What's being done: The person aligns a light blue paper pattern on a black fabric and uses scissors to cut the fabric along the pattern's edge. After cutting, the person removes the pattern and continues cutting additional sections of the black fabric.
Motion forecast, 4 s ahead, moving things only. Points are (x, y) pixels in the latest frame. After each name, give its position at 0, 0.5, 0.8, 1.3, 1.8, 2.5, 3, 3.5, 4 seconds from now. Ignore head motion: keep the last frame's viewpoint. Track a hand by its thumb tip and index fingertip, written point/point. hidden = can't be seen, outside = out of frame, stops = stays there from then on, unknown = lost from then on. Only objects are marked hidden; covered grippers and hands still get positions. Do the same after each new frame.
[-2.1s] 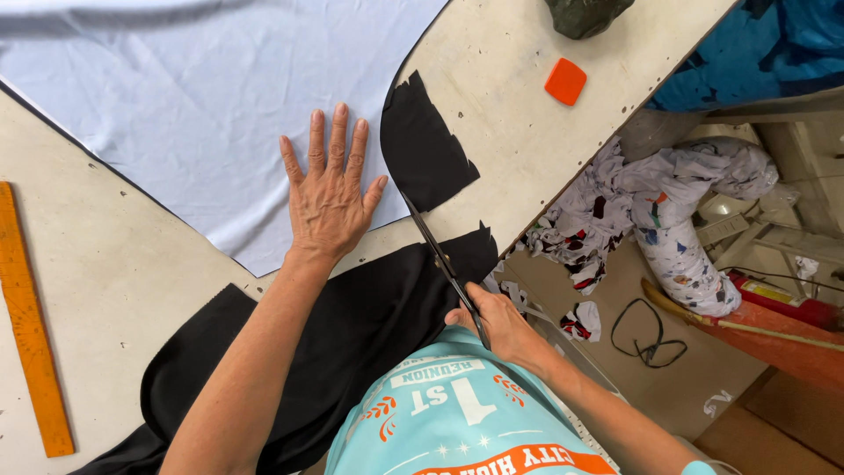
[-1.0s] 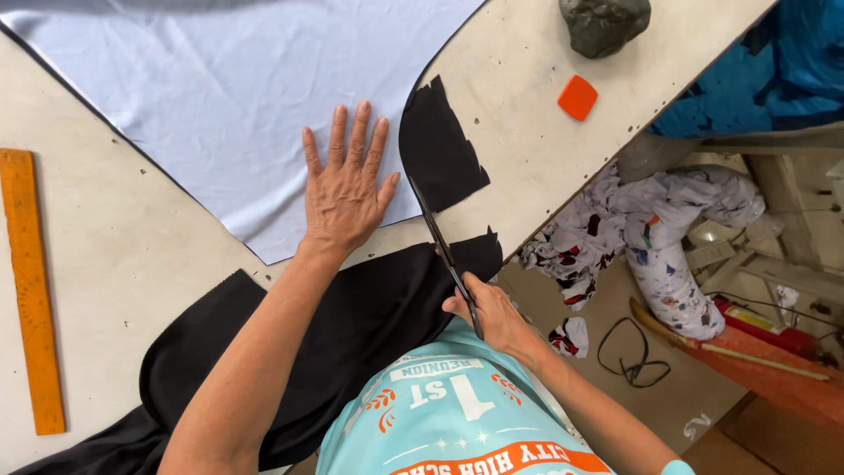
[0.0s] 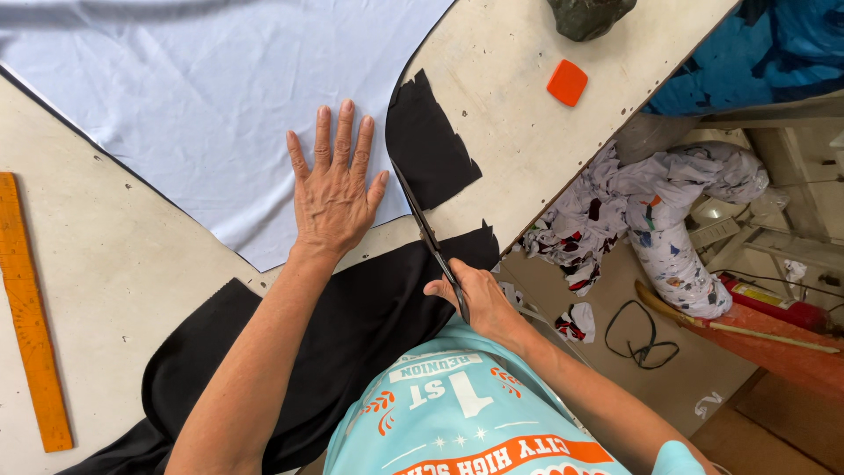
black-handled tailor scissors: (429, 237) (419, 230) (416, 222) (539, 194) (543, 110) (541, 101) stops
small black fabric scrap: (429, 145) (429, 145) (429, 145) (429, 145) (429, 145) (427, 159) stops
right hand: (418, 284)/(448, 297) (410, 273)/(431, 292) (408, 267)/(429, 288) (527, 250)/(552, 237) (551, 167)/(561, 140) (382, 88)/(388, 90) (377, 92)/(388, 92) (386, 96)/(390, 95) (406, 97)/(389, 101)

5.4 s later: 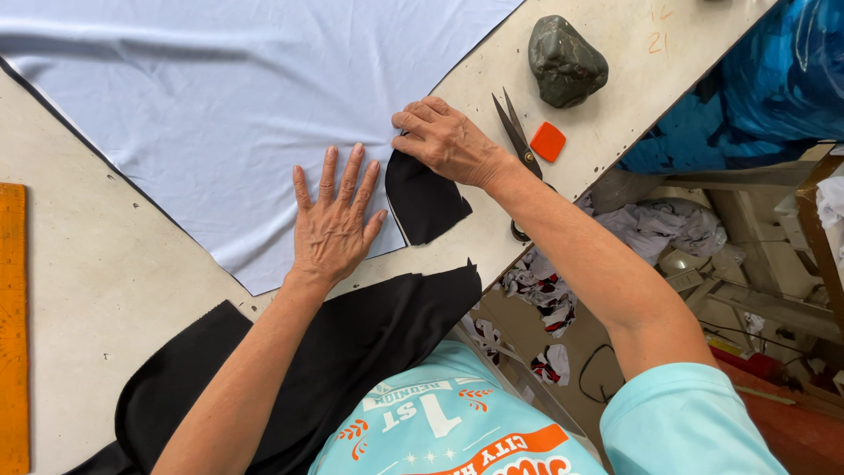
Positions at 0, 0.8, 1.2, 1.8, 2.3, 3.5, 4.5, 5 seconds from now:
black-handled tailor scissors: (526, 156) (526, 156) (526, 156) (532, 161) (529, 180) (410, 249) (395, 242) (389, 235)
left hand: (385, 211)/(378, 162) (393, 212)/(376, 159) (383, 160)/(386, 150) stops
right hand: (400, 133)/(402, 142) (416, 127)/(406, 142) (408, 123)/(412, 146) (535, 217)/(548, 193) (530, 237)/(531, 226) (402, 292)/(416, 313) (384, 275)/(392, 305) (379, 262)/(378, 295)

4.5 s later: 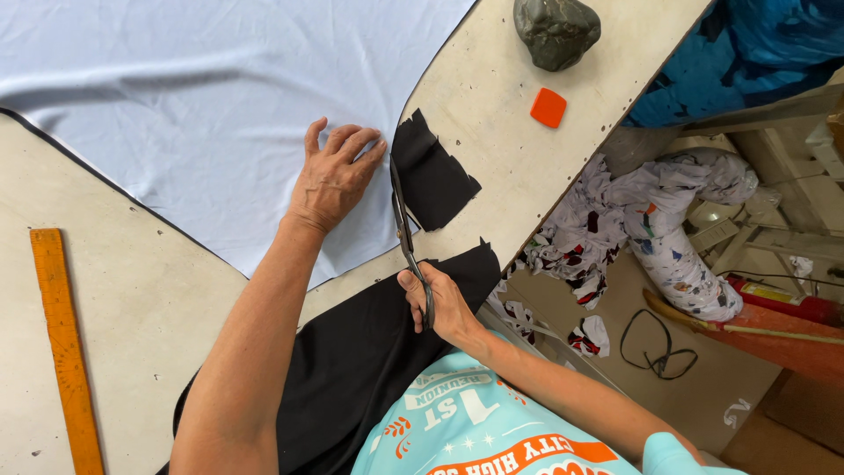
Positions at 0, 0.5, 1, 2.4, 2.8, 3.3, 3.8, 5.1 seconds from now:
black-handled tailor scissors: (405, 236) (398, 229) (388, 227) (383, 208) (383, 204) (421, 195) (519, 141) (570, 111)
light blue pattern panel with blue and black underside: (231, 119) (231, 119) (231, 119) (231, 119) (231, 119) (231, 119) (231, 119) (287, 99)
small black fabric scrap: (434, 174) (434, 174) (434, 174) (434, 174) (434, 174) (434, 174) (434, 174) (449, 199)
left hand: (378, 154)/(381, 149) (379, 153)/(382, 148) (377, 157)/(380, 150) (379, 153)/(382, 147) (380, 152)/(381, 146) (379, 150)/(384, 146) (398, 152)/(385, 135) (380, 234)/(380, 234)
right hand: (398, 269)/(411, 298) (391, 258)/(396, 290) (381, 260)/(381, 289) (375, 234)/(373, 265) (372, 231)/(374, 261) (418, 216)/(410, 247) (505, 195)/(528, 184) (431, 178)/(425, 157)

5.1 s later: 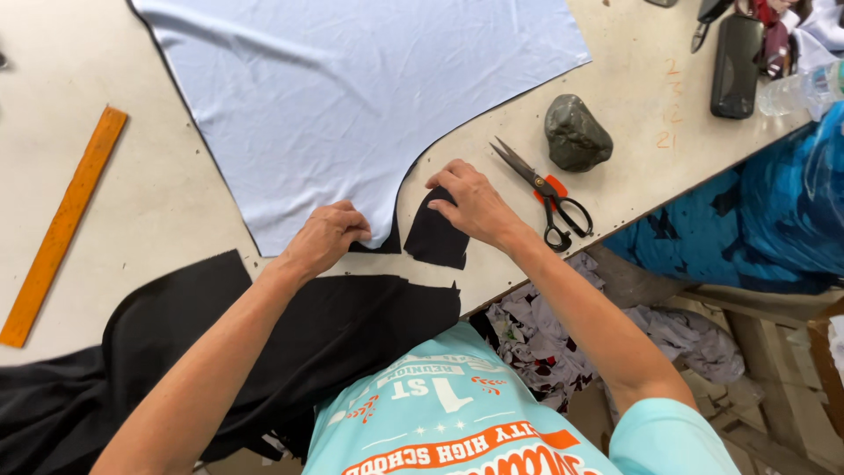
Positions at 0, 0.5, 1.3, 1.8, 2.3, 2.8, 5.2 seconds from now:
light blue pattern panel with blue and black underside: (343, 92) (388, 45) (375, 4) outside stops
small black fabric scrap: (438, 234) (443, 226) (443, 226) (443, 226) (454, 143) stops
tapered black fabric piece: (382, 244) (382, 244) (384, 166) (429, 89) (403, 174) stops
large black fabric sheet: (178, 343) (178, 343) (178, 343) (178, 343) (178, 343) (197, 380) (220, 333)
left hand: (368, 235)/(368, 236) (280, 31)/outside (373, 205)/(356, 186) (412, 162)/(399, 151) (369, 277)/(364, 267) (170, 330)/(118, 299) outside
right hand: (430, 208)/(431, 189) (442, 130)/(438, 118) (434, 31)/outside (483, 46)/(468, 22) (484, 150)/(473, 121) (410, 302)/(415, 283) (483, 318)/(462, 334)

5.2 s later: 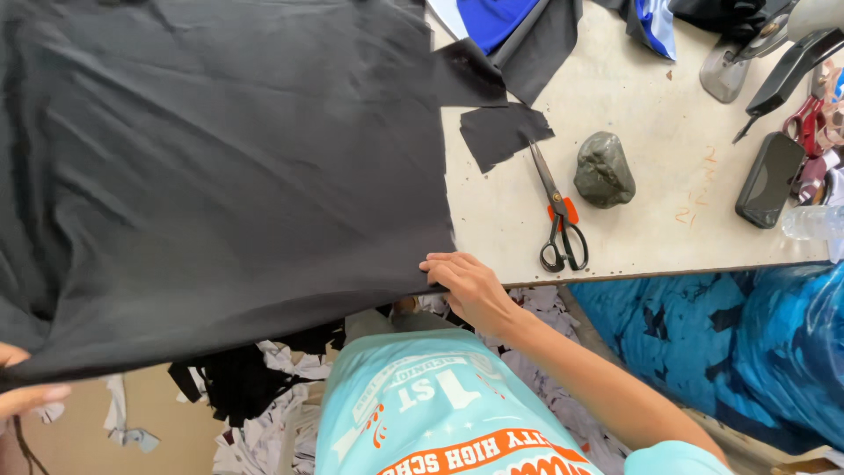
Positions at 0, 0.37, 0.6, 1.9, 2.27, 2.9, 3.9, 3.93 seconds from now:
tapered black fabric piece: (466, 75) (466, 75) (466, 75) (471, 53) (481, 40) (488, 55) (326, 166) (323, 174)
large black fabric sheet: (224, 185) (222, 149) (225, 138) (243, 123) stops
left hand: (67, 383)/(39, 388) (82, 211)/(68, 193) (137, 160)/(122, 153) (317, 247)/(302, 199) (328, 152)/(320, 114) (466, 74)/(457, 56) (290, 196)/(281, 198) (292, 210)/(283, 213)
right hand: (460, 283)/(435, 284) (437, 253)/(432, 247) (433, 232)/(435, 228) (485, 94)/(502, 95) (503, 76)/(512, 75) (492, 181)/(499, 173) (388, 193)/(388, 184) (389, 202)/(388, 193)

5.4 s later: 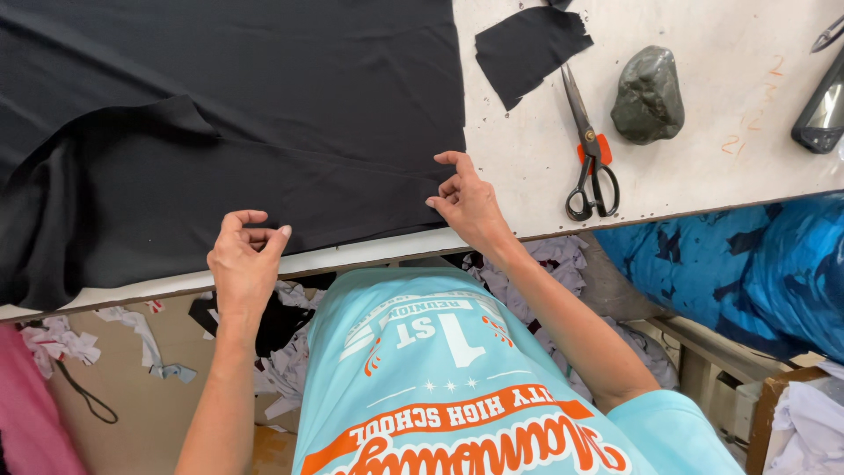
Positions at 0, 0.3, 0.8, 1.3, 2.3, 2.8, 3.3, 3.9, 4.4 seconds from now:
left hand: (284, 231)/(264, 220) (293, 233)/(280, 218) (297, 232)/(285, 217) (269, 205)/(264, 203) (309, 221)/(281, 211) (302, 229)/(275, 228) (305, 230)/(289, 236) (296, 228)/(284, 219) (285, 240)/(272, 224)
right hand: (432, 205)/(440, 161) (442, 205)/(450, 163) (446, 204)/(453, 162) (445, 205)/(453, 162) (448, 210)/(457, 167) (447, 216)/(454, 170) stops

